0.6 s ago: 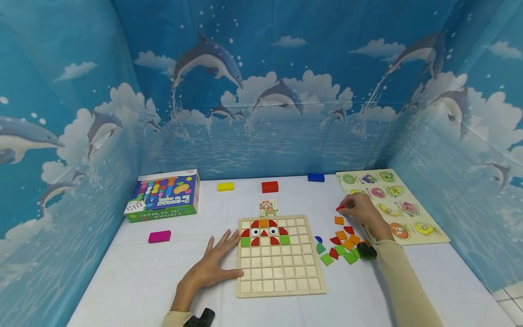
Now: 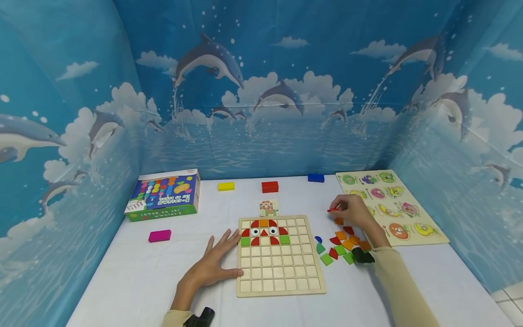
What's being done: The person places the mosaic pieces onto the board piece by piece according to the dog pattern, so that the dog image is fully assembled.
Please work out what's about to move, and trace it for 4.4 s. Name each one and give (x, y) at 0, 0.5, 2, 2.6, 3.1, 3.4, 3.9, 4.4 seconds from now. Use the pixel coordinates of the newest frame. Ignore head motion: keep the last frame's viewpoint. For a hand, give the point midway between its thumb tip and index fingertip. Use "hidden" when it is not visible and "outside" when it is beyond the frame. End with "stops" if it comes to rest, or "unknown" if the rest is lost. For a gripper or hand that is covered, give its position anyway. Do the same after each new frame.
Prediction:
red quarter-circle mosaic piece: (330, 211) (293, 226) (245, 251) stops
right hand: (338, 212) (300, 225) (252, 248) (254, 249) (254, 248) (265, 245) (319, 222) (356, 227)

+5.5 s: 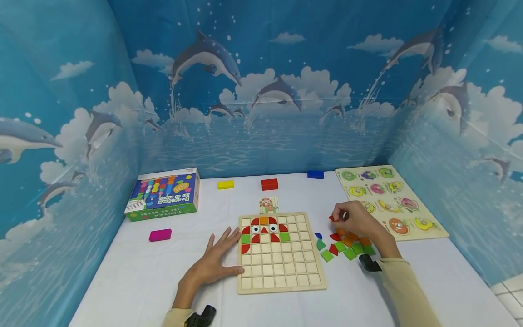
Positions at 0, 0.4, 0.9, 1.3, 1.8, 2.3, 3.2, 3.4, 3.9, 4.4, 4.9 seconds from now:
red quarter-circle mosaic piece: (332, 218) (307, 228) (275, 247) (262, 248) (260, 248) stops
right hand: (341, 224) (316, 231) (282, 249) (270, 249) (267, 250) (264, 246) stops

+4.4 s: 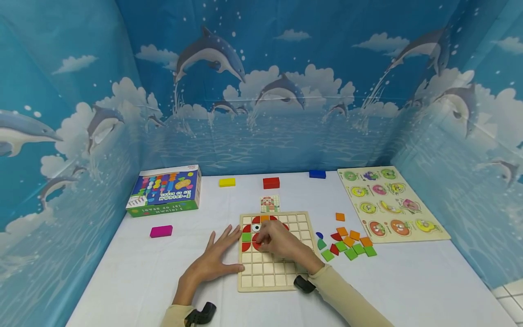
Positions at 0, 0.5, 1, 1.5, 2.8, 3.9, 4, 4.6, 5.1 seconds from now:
orange square mosaic piece: (340, 216) (340, 216) (340, 216) (340, 216) (341, 220) (304, 226) (298, 231) (273, 243) (267, 246)
right hand: (265, 247) (264, 246) (296, 229) (344, 213) (351, 221) (314, 224) (308, 227) (283, 240) (278, 247)

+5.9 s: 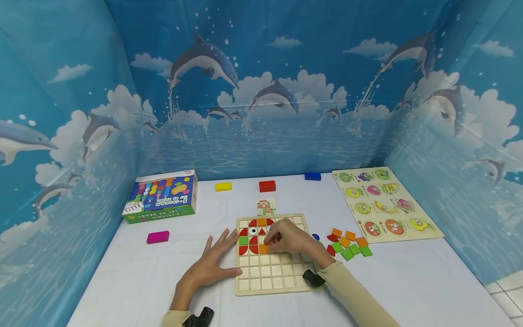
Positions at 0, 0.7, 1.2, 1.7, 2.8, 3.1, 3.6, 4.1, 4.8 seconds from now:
red quarter-circle mosaic piece: (333, 238) (333, 238) (333, 238) (333, 234) (331, 224) (322, 229) (312, 233) (300, 243) (278, 247)
right hand: (274, 248) (305, 230) (334, 236) (338, 236) (338, 230) (330, 234) (317, 231) (305, 241) (287, 245)

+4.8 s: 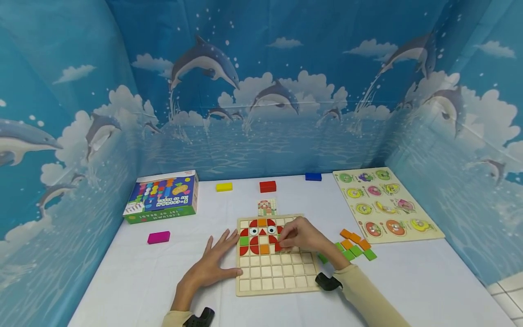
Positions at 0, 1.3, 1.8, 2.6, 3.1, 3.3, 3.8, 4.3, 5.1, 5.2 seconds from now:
red quarter-circle mosaic piece: (331, 251) (331, 251) (331, 251) (331, 251) (330, 249) (330, 247) (330, 235) (312, 228) (296, 241) (294, 242)
right hand: (288, 245) (284, 248) (284, 247) (331, 244) (335, 251) (334, 250) (333, 239) (317, 234) (303, 239) (301, 240)

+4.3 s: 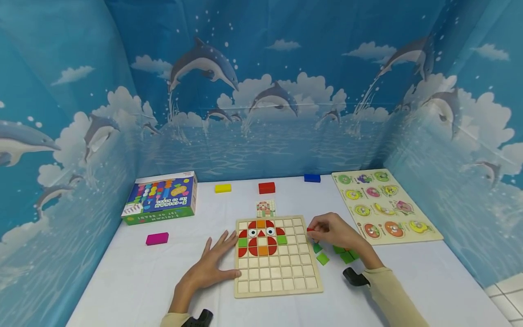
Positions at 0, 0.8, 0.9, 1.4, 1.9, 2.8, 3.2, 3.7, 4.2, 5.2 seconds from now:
red quarter-circle mosaic piece: (311, 230) (295, 242) (293, 243) (286, 246) stops
right hand: (316, 236) (302, 241) (300, 242) (295, 248) (294, 254) (293, 247) (293, 250) (293, 254) (293, 248) (298, 253)

